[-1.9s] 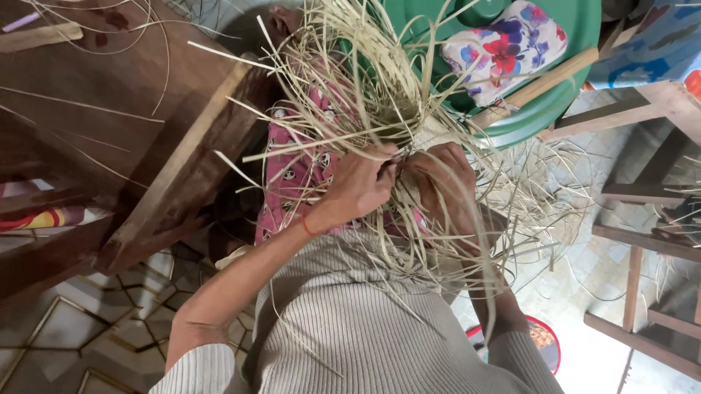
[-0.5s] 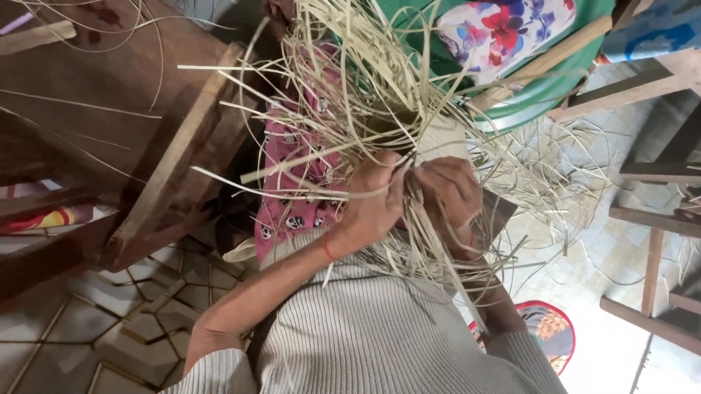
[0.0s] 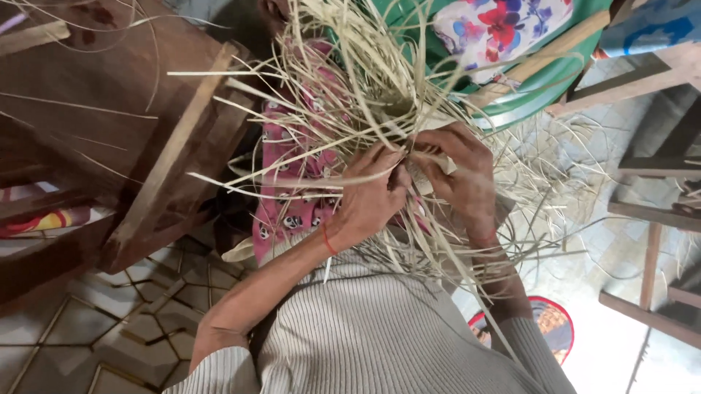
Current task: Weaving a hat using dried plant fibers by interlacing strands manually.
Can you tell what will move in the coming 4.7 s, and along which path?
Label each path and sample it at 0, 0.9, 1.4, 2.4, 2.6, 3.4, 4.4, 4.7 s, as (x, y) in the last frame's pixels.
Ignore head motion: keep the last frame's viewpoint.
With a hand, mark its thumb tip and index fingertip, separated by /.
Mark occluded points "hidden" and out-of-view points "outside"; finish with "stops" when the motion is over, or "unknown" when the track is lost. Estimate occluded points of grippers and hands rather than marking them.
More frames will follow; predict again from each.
left hand: (397, 173)/(405, 166) (400, 149)/(393, 151) (398, 149)/(398, 141) (388, 154)/(398, 153) (386, 157)/(398, 151) (419, 177)/(419, 165) (414, 158)/(410, 168) (423, 148)/(421, 142)
right hand: (411, 153)/(415, 142) (444, 185)/(443, 172) (405, 155)/(410, 148) (401, 156)/(402, 147) (405, 154)/(402, 154) (431, 151)/(424, 150) (460, 190)/(445, 183) (430, 143)/(426, 133)

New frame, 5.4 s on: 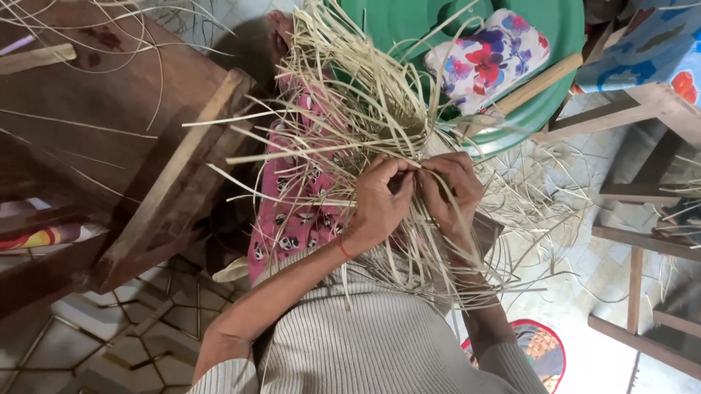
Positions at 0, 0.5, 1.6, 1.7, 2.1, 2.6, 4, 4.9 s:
left hand: (410, 175)/(414, 172) (420, 168)/(405, 190) (395, 190)/(405, 190) (396, 182)/(406, 185) (409, 178)/(414, 177) (416, 190)/(415, 183) (412, 174)/(418, 171) (425, 172)/(424, 165)
right hand: (421, 172)/(425, 166) (509, 267)/(491, 261) (417, 182)/(414, 180) (417, 186)/(416, 184) (421, 192)/(420, 189) (422, 176)/(425, 173) (426, 172)/(425, 165) (434, 165)/(431, 162)

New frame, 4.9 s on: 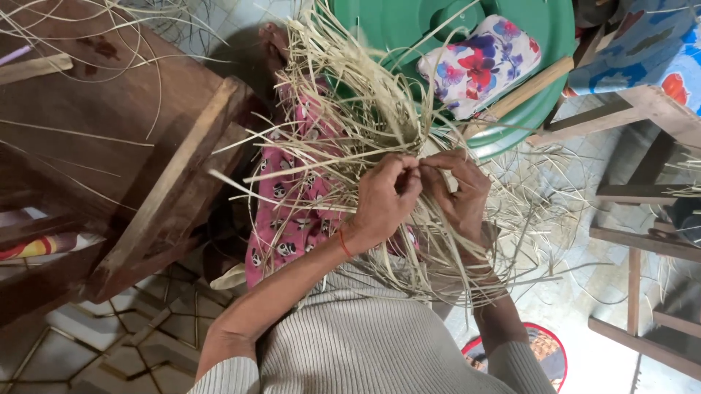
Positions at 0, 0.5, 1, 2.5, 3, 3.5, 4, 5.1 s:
left hand: (419, 175)/(419, 169) (426, 175)/(420, 184) (402, 173)/(398, 185) (419, 199)/(412, 195) (410, 195)/(408, 185) (418, 185)/(415, 181) (412, 183)/(411, 186) (390, 181)/(389, 184)
right hand: (429, 169)/(425, 166) (429, 194)/(427, 197) (455, 207)/(446, 198) (432, 176)/(426, 176) (408, 169)/(411, 158) (446, 196)/(431, 190) (415, 170)/(416, 166) (417, 187)/(412, 181)

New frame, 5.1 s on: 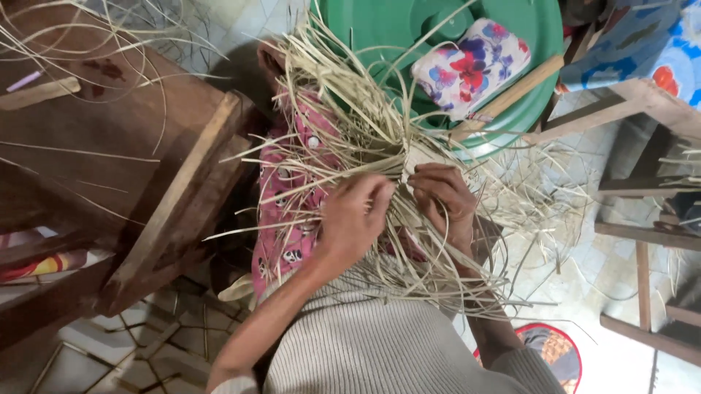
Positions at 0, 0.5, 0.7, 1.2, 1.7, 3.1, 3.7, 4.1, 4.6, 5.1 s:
partly woven straw hat with loose strands: (416, 175) (429, 183) (430, 182) (439, 162) (405, 185) (398, 186) (398, 181) (403, 191) (414, 190) (445, 181)
left hand: (388, 184)/(388, 188) (412, 174)/(408, 178) (410, 162)/(403, 168) (404, 127)/(403, 141) (380, 189)/(373, 198) (385, 191)/(376, 196) (381, 194)/(377, 186) (395, 203)/(398, 191) (399, 190)/(401, 178) (431, 152)/(432, 155)
right hand: (415, 189)/(410, 183) (413, 222)/(409, 214) (416, 269)/(402, 266) (411, 279)/(409, 266) (484, 235)/(481, 227) (403, 197)/(421, 162) (403, 198)/(418, 165) (391, 188)/(397, 177) (450, 220)/(441, 219) outside/(697, 296)

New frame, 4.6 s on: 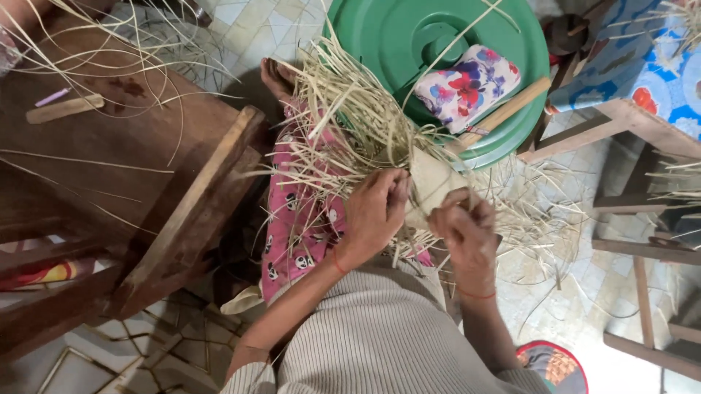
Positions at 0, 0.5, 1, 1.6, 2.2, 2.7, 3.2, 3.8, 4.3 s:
partly woven straw hat with loose strands: (422, 186) (450, 175) (409, 180) (381, 184) (378, 201) (378, 198) (375, 197) (378, 196) (383, 201)
left hand: (407, 187)/(409, 176) (437, 150)/(438, 153) (399, 215)/(387, 191) (394, 281)/(397, 256) (381, 214)/(357, 172) (366, 201)/(335, 161) (366, 198)/(339, 165) (375, 197)/(349, 178) (382, 204)/(370, 183)
right hand: (455, 212)/(447, 209) (695, 284)/(684, 282) (434, 195)/(449, 155) (398, 194)/(412, 160) (388, 222)/(404, 183) (390, 220)/(406, 180) (386, 221)/(401, 182) (388, 220)/(402, 182) (373, 182)/(376, 148)

